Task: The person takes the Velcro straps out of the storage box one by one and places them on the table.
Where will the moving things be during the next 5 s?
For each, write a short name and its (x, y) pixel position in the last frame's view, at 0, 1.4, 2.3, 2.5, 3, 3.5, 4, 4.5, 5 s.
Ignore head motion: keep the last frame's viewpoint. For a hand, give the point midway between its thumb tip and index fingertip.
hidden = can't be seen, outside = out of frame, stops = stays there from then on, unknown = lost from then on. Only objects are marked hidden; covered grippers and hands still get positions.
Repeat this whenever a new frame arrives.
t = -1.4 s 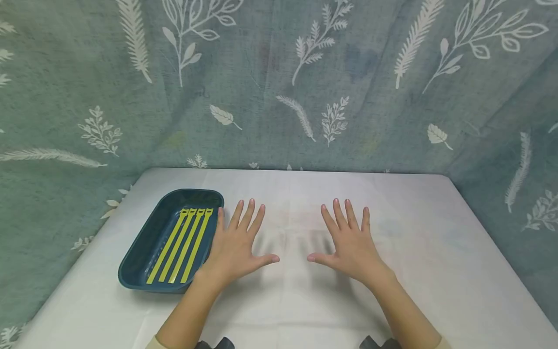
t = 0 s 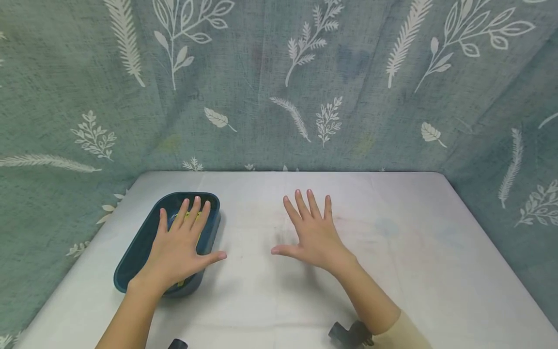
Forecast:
dark teal storage box: (161, 242) (161, 242) (161, 242) (161, 242) (172, 242) (173, 243) (180, 246) (189, 248) (198, 248)
yellow Velcro strap: (163, 250) (163, 250) (163, 250) (163, 250) (165, 250) (166, 251) (172, 254) (180, 256) (189, 257)
yellow Velcro strap: (173, 249) (173, 249) (173, 249) (173, 249) (175, 248) (177, 249) (182, 252) (192, 254) (200, 254)
left hand: (208, 228) (129, 244) (127, 248) (124, 249) (124, 251) (126, 254) (133, 260) (142, 261) (154, 261)

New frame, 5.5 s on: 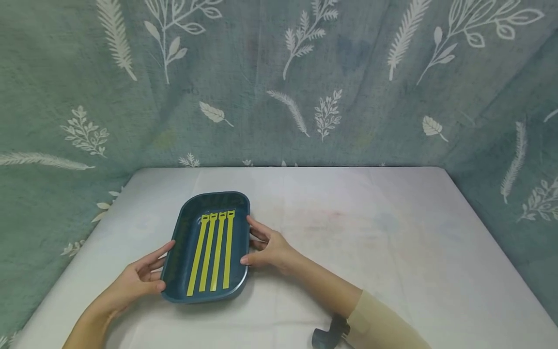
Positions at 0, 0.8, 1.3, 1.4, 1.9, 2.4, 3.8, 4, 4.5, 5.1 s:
dark teal storage box: (207, 247) (229, 246) (240, 248) (243, 247) (258, 243) (271, 240) (301, 244) (301, 244) (302, 245) (307, 245)
yellow Velcro strap: (197, 255) (217, 253) (227, 255) (229, 254) (242, 249) (253, 246) (281, 250) (280, 250) (281, 250) (285, 251)
yellow Velcro strap: (208, 252) (227, 251) (236, 253) (240, 252) (252, 248) (263, 244) (290, 247) (290, 247) (291, 249) (295, 250)
left hand: (163, 259) (185, 258) (196, 259) (199, 259) (215, 253) (227, 249) (257, 253) (257, 252) (259, 247) (264, 249)
right hand: (234, 237) (253, 240) (266, 243) (267, 243) (282, 239) (295, 236) (323, 242) unknown

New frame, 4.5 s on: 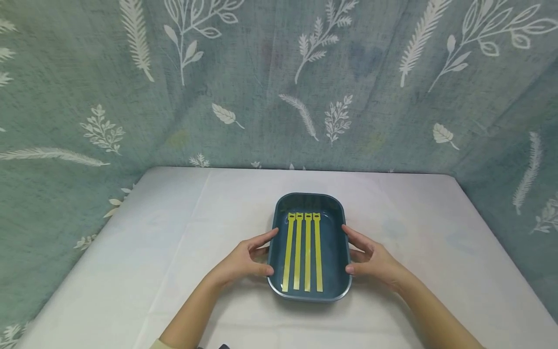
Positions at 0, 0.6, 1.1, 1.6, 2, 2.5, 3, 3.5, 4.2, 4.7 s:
right hand: (331, 245) (336, 248) (346, 238) (354, 221) (345, 217) (324, 200) (300, 195) (292, 203) (287, 220) (286, 225)

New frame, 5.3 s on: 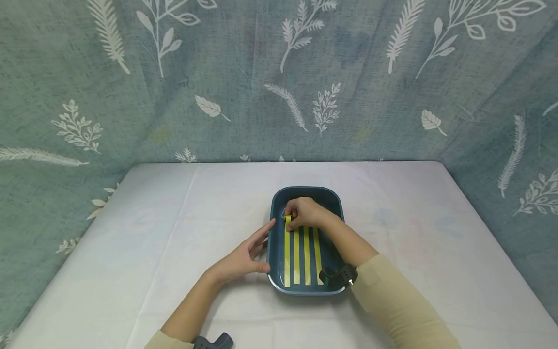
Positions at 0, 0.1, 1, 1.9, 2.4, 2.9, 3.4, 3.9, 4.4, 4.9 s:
yellow Velcro strap: (287, 247) (287, 247) (285, 230) (288, 211) (297, 211) (312, 208) (335, 209) (364, 221) (376, 240) (369, 245)
right hand: (276, 223) (275, 223) (269, 201) (275, 188) (283, 180) (298, 176) (318, 186) (346, 198) (357, 221) (352, 223)

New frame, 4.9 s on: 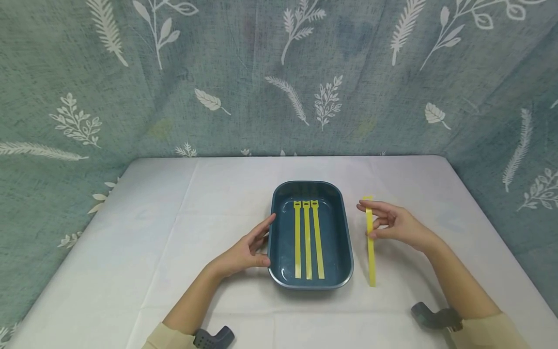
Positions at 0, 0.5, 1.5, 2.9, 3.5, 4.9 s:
yellow Velcro strap: (371, 240) (366, 240) (365, 242) (363, 214) stops
right hand: (353, 219) (348, 220) (348, 225) (346, 211) (329, 199) (286, 203)

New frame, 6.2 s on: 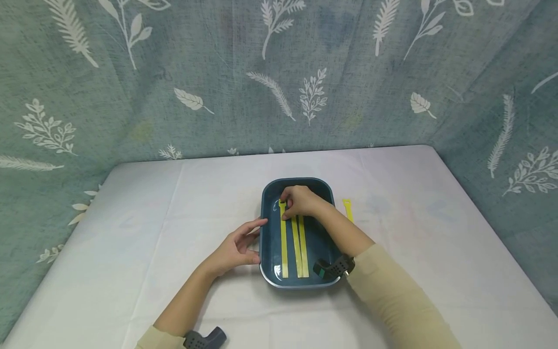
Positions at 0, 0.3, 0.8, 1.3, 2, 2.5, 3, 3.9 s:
yellow Velcro strap: (283, 238) (281, 239) (276, 236) (281, 220) (285, 206) (283, 198) (291, 182) (313, 181)
right hand: (272, 209) (270, 208) (268, 207) (265, 190) (264, 185) (266, 179) (277, 165) (300, 162)

